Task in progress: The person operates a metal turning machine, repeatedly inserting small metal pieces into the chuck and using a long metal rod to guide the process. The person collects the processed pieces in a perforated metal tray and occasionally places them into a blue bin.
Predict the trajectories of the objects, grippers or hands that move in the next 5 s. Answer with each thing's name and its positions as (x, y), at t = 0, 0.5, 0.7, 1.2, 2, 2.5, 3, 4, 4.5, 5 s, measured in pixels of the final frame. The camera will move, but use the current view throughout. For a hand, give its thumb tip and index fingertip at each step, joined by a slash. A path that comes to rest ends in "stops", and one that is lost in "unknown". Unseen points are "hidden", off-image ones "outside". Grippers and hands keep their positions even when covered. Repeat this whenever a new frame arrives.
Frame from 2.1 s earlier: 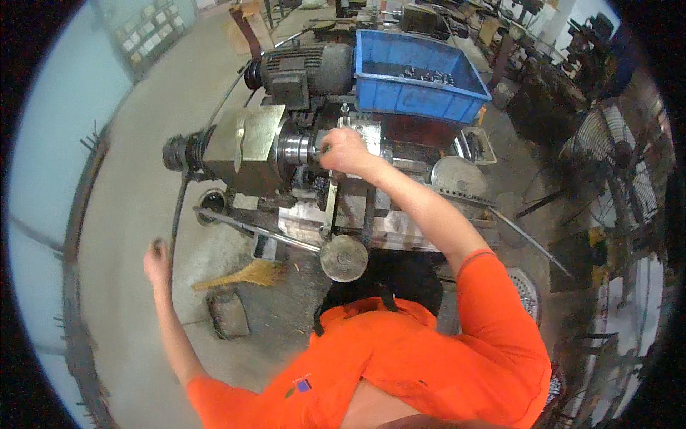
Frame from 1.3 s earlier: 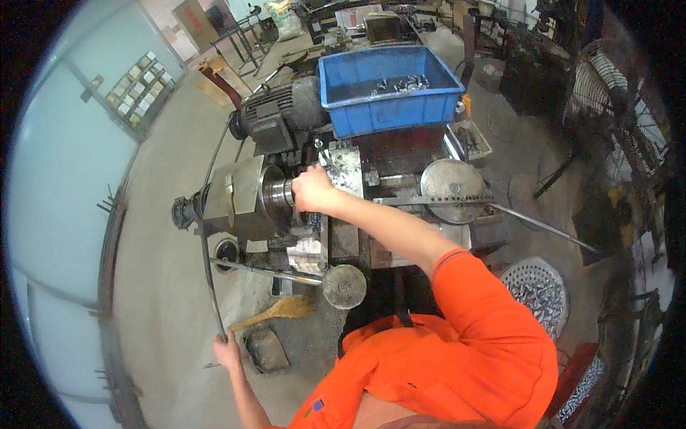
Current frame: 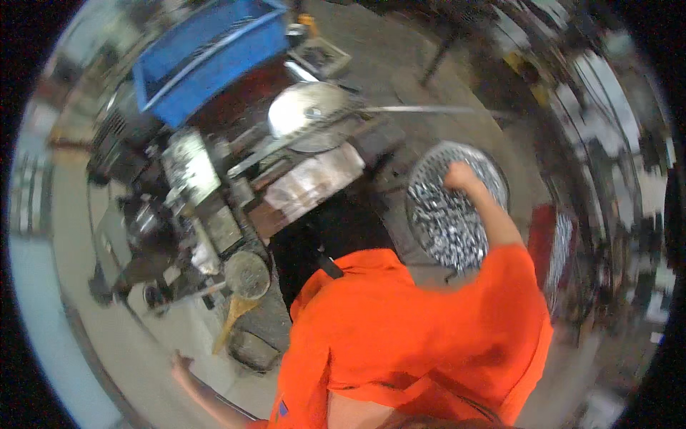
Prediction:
long curved metal clamping lever: (155, 340) (166, 339) (168, 337) (184, 351) (164, 362) (173, 369) stops
straight steel feed lever: (429, 109) (429, 109) (429, 109) (429, 109) (429, 109) (429, 109) (435, 108) (398, 179) (441, 103) (442, 102)
small metal piece: hidden (448, 126) (335, 116) (183, 176) (189, 170) (182, 190) stops
left hand: (173, 349)/(176, 351) (178, 345)/(183, 347) (182, 343)/(181, 347) (214, 372)/(209, 377) (178, 389)/(178, 390) (215, 299)/(211, 303) (197, 306)/(195, 306) (166, 292)/(177, 296) (170, 286)/(180, 289) (211, 291)/(205, 299)
right hand: (449, 180)/(453, 176) (457, 132)/(447, 136) (344, 134)/(324, 131) (177, 201)/(177, 192) (168, 203)/(171, 193) (282, 152)/(275, 145) (437, 123)/(439, 102) (420, 215)/(423, 206) (438, 111)/(446, 93) (388, 184)/(385, 166)

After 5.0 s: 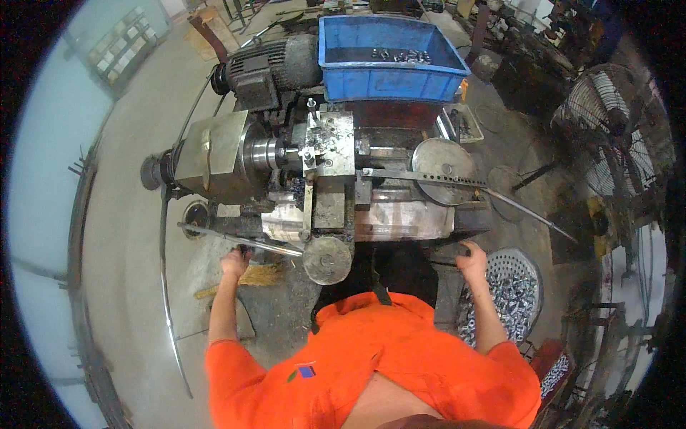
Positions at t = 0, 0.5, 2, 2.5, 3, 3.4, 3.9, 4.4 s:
long curved metal clamping lever: (165, 290) (165, 290) (187, 259) (167, 248) (169, 252) (172, 249) (174, 247) (179, 255)
small metal piece: (290, 153) (290, 153) (383, 47) hidden hidden hidden hidden hidden
left hand: (250, 250)/(238, 252) (257, 257)/(246, 256) (197, 274)/(195, 278) (185, 274)/(183, 276) stops
right hand: (461, 256)/(465, 241) (453, 236)/(453, 224) (374, 87)/(368, 63) (513, 235)/(514, 229) (485, 283)/(488, 277) (492, 276)/(495, 271) (489, 267)/(495, 266) (479, 273)/(486, 270)

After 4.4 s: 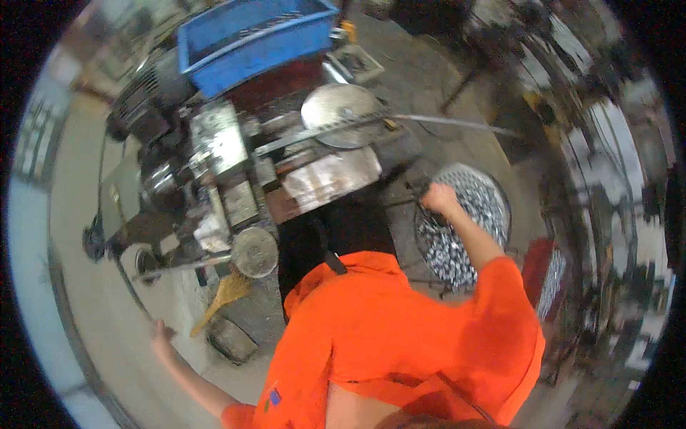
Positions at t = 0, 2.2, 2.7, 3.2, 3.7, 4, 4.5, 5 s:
long curved metal clamping lever: (145, 309) (132, 339) (144, 344) stops
straight steel feed lever: (459, 123) (459, 123) (459, 123) (455, 127) (411, 181) (408, 185) (437, 149) (459, 133)
small metal piece: (421, 202) (184, 163) (191, 166) stops
left hand: (157, 318)/(160, 323) (150, 364)/(145, 364) (214, 280)/(204, 279) (174, 281)/(175, 283) (160, 263)/(169, 268) (158, 263)/(171, 270) (160, 265)/(172, 271) (198, 280)/(189, 280)
right hand: (426, 202)/(433, 195) (182, 170)/(185, 162) (381, 132)/(378, 126) (449, 136)/(455, 127) (424, 209)/(429, 203) (417, 214)/(424, 207) (448, 161)/(454, 148) (415, 180)/(419, 159)

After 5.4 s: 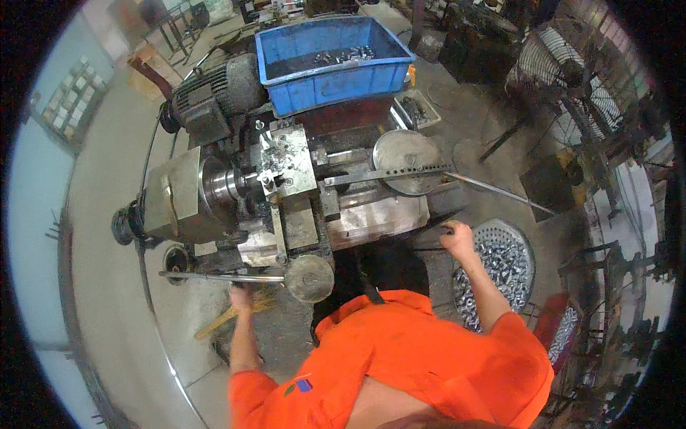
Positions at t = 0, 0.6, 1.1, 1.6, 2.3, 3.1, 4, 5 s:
long curved metal clamping lever: (155, 332) (155, 332) (175, 331) (169, 303) (169, 306) (174, 317) (191, 367) (185, 328)
small metal piece: (250, 180) (250, 180) (235, 187) (285, 59) hidden hidden hidden hidden
small metal piece: hidden hidden hidden hidden hidden (488, 239) (324, 241) (249, 175)
left hand: (246, 283)/(239, 288) (206, 294)/(206, 291) (186, 342)/(189, 354) (190, 320)/(189, 320) (180, 319)/(180, 323) (187, 321)/(186, 325) (310, 242)/(329, 253) (211, 350)/(205, 355)
right hand: (445, 236)/(445, 225) (320, 176)/(313, 162) (249, 200)/(247, 191) (293, 93)/(281, 71) (490, 246)/(492, 243) (486, 240)/(491, 234) (345, 266)/(323, 257) (253, 186)/(251, 182)

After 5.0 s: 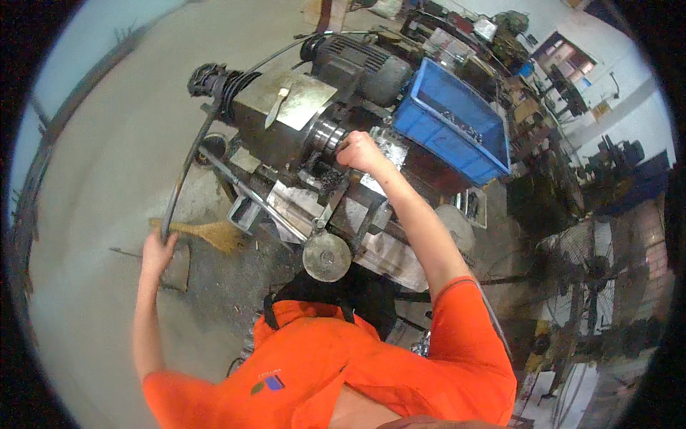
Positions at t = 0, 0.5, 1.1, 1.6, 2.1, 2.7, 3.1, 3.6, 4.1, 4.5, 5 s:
long curved metal clamping lever: (175, 201) (138, 183) (141, 195) (141, 195) (141, 195) (141, 195) (141, 195) (141, 195) (141, 195) (141, 195) (147, 183)
straight steel feed lever: (495, 324) (495, 324) (495, 324) (487, 309) (459, 320) (435, 318) (455, 319) (490, 312) stops
small metal piece: (343, 145) (358, 143) (346, 150) (346, 150) (346, 150) (346, 150) (346, 150) (346, 150) (346, 150) (346, 150) (339, 146)
left hand: (177, 239)/(166, 238) (124, 206)/(121, 204) (232, 212)/(221, 210) (226, 202)/(220, 194) (232, 164)/(230, 176) (232, 163)/(231, 178) (229, 166)/(226, 179) (224, 190)/(218, 196) (247, 217)/(238, 216) (226, 210)/(219, 205) (142, 210)/(132, 204)
right hand: (343, 155)/(342, 151) (353, 143)/(358, 142) (438, 218)/(438, 210) (477, 312)/(486, 302) (455, 338)/(462, 338) (418, 347)/(422, 348) (452, 341)/(459, 339) (458, 307)/(478, 300) (420, 308)/(424, 299) (432, 233)/(435, 217) (338, 161)/(341, 157)

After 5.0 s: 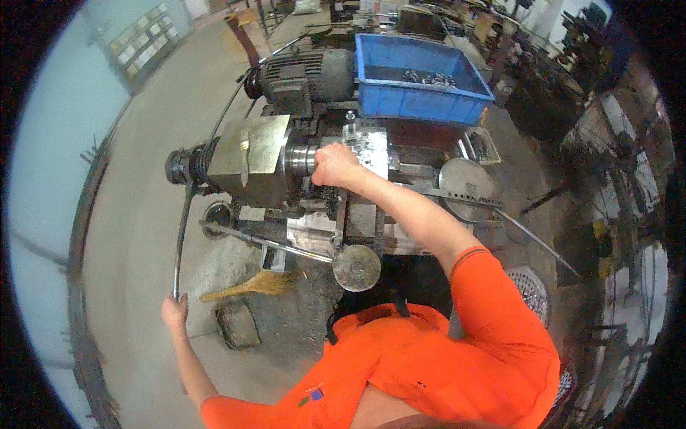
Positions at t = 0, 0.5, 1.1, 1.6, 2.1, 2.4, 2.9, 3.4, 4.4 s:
long curved metal clamping lever: (177, 273) (195, 262) (198, 268) (190, 247) (187, 240) (189, 228) (195, 239) (200, 259) (256, 294)
small metal piece: (318, 161) (311, 161) (399, 62) hidden hidden hidden hidden hidden hidden
left hand: (185, 297)/(174, 296) (212, 298)/(201, 302) (211, 296)/(197, 296) (207, 275)/(203, 277) (201, 272)/(190, 271) (208, 270)/(197, 269) (206, 265)/(192, 263) (208, 275)/(203, 277) (505, 393)/(529, 367)
right hand: (324, 175)/(326, 169) (319, 176)/(322, 168) (385, 100)/(386, 82) (478, 260)/(485, 247) (512, 284)/(517, 283) (509, 281)/(513, 281) (507, 290)/(512, 291) (511, 278)/(517, 277) (511, 282)/(515, 283)

